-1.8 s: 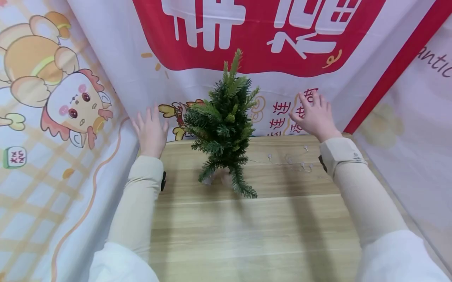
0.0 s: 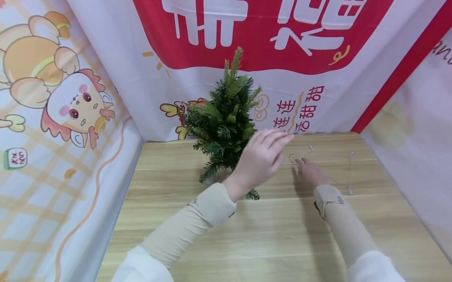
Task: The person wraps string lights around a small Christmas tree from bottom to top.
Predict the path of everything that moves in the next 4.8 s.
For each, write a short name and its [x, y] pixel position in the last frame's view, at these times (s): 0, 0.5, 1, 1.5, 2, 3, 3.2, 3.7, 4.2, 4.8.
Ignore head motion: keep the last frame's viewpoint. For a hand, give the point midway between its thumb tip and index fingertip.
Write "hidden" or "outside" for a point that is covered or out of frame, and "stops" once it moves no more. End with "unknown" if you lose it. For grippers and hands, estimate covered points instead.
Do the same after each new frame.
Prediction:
string of clear bulb lights: [297, 159] [297, 159] [305, 162] [304, 162] [307, 162] [300, 160] [297, 162] [300, 166] [295, 157] hidden
left hand: [284, 142] [294, 176] [288, 193] [286, 198] [283, 197] [285, 180] [286, 181] [274, 179] [279, 181] [286, 168]
right hand: [292, 164] [287, 172] [294, 173] [299, 172] [303, 180] [297, 173] [293, 180] [307, 181] [311, 164] [298, 168]

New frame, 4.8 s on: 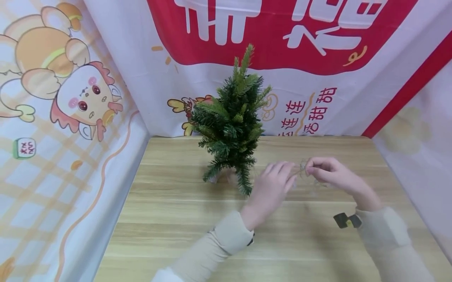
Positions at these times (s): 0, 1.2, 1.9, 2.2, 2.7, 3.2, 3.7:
string of clear bulb lights: [302, 168] [287, 158] [292, 143] [300, 143] [294, 143] [246, 132] [235, 115]
left hand: [292, 171] [256, 152] [245, 147] [257, 148] [265, 144] [221, 123] [192, 123]
right hand: [305, 173] [319, 170] [360, 138] [357, 117] [337, 106] [337, 122] [367, 95]

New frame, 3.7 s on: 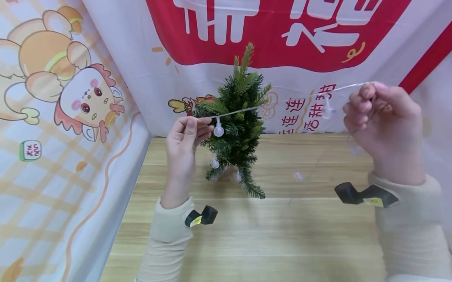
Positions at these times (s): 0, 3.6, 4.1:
string of clear bulb lights: [237, 113] [220, 64] [223, 64]
left hand: [195, 122] [155, 111] [149, 101]

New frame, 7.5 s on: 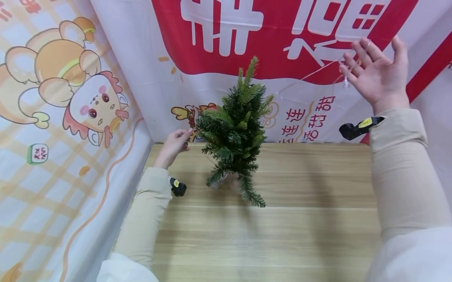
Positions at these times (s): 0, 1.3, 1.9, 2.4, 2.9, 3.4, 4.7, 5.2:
string of clear bulb lights: [282, 91] [283, 112] [286, 119] [281, 126] [275, 128] [275, 125] [273, 140] [252, 143]
left hand: [189, 133] [192, 134] [193, 136] [183, 132] [175, 127] [184, 119] [244, 112] [241, 114]
right hand: [372, 40] [383, 71] [394, 84] [375, 101] [365, 114] [342, 119] [298, 112] [277, 112]

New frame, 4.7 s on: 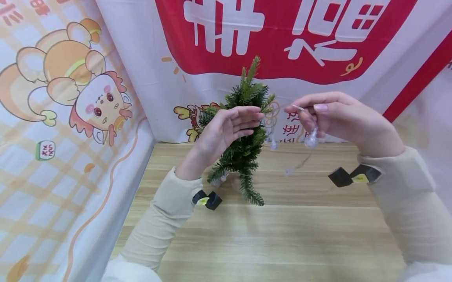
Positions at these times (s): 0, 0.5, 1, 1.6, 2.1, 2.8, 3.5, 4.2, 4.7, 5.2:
string of clear bulb lights: [273, 137] [253, 140] [241, 144] [235, 139] [227, 140] stops
left hand: [245, 110] [243, 112] [249, 121] [236, 124] [215, 111] [208, 103] [192, 97] [197, 99] [202, 101] [202, 102]
right hand: [297, 110] [277, 110] [285, 117] [327, 116] [337, 97] [304, 29] [270, 33] [279, 55] [289, 55] [262, 51]

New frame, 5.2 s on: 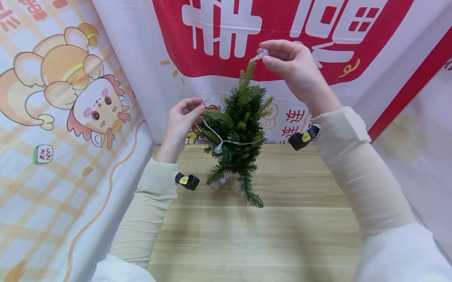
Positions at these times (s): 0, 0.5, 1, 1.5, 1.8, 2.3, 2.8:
right hand: [258, 53] [254, 55] [255, 63] [257, 82] [254, 90] [256, 90] [259, 83]

